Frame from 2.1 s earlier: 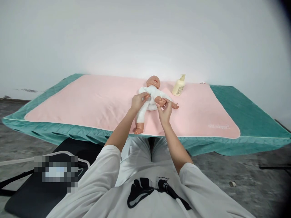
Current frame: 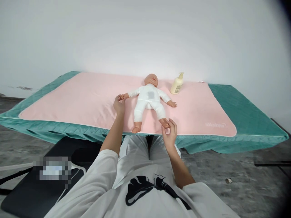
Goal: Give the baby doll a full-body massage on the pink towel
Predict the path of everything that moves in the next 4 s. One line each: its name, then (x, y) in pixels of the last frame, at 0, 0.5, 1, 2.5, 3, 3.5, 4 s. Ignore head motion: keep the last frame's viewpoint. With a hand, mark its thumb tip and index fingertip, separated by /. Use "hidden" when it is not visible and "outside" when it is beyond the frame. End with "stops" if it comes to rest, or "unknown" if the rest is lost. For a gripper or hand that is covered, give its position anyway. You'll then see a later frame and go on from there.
left hand: (124, 99)/(121, 95) (139, 92)/(135, 84) (143, 98)/(143, 92) (132, 103)/(128, 101) (132, 100)/(128, 97) (143, 94)/(141, 86) (145, 97)/(146, 89)
right hand: (163, 126)/(166, 120) (163, 111)/(165, 105) (161, 107)/(163, 102) (159, 128)/(160, 123) (162, 125)/(163, 120) (163, 112)/(164, 107) (161, 106)/(162, 101)

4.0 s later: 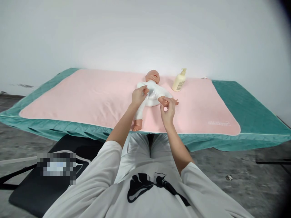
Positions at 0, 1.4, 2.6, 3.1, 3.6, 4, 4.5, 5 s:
left hand: (146, 95)/(147, 86) (126, 97)/(124, 96) (132, 89)/(128, 83) (143, 93)/(145, 88) (140, 92)/(138, 84) (131, 95)/(128, 87) (128, 101)/(126, 97) (127, 99)/(125, 95)
right hand: (163, 104)/(164, 99) (161, 127)/(163, 121) (163, 115)/(165, 109) (160, 105)/(161, 98) (163, 110)/(165, 102) (163, 118)/(165, 111) (161, 126)/(163, 119) (161, 125)/(164, 119)

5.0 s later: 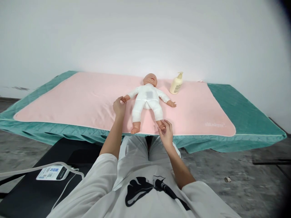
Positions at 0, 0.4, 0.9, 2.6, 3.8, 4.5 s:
left hand: (126, 102)/(124, 97) (130, 93)/(127, 87) (142, 97)/(143, 92) (127, 105)/(123, 99) (136, 99)/(136, 92) (128, 100)/(125, 95)
right hand: (160, 127)/(162, 120) (162, 119)/(164, 113) (163, 111)/(164, 105) (161, 128)/(163, 122) (161, 118)/(162, 113) (161, 122)/(163, 115)

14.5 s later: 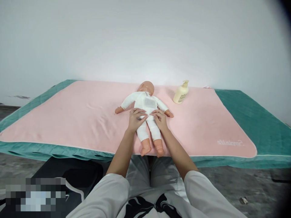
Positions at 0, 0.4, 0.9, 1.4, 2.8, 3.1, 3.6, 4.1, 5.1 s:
left hand: (148, 116)/(147, 116) (149, 111)/(147, 114) (147, 107)/(147, 111) (146, 108)/(147, 110) (148, 101)/(148, 104) (147, 101)/(148, 102) (148, 101)/(148, 100) (148, 101)/(149, 99) (149, 102)/(147, 95)
right hand: (154, 114)/(150, 115) (153, 112)/(150, 114) (153, 108)/(149, 111) (153, 108)/(149, 109) (152, 102)/(149, 103) (152, 103)/(148, 101) (151, 103)/(148, 100) stops

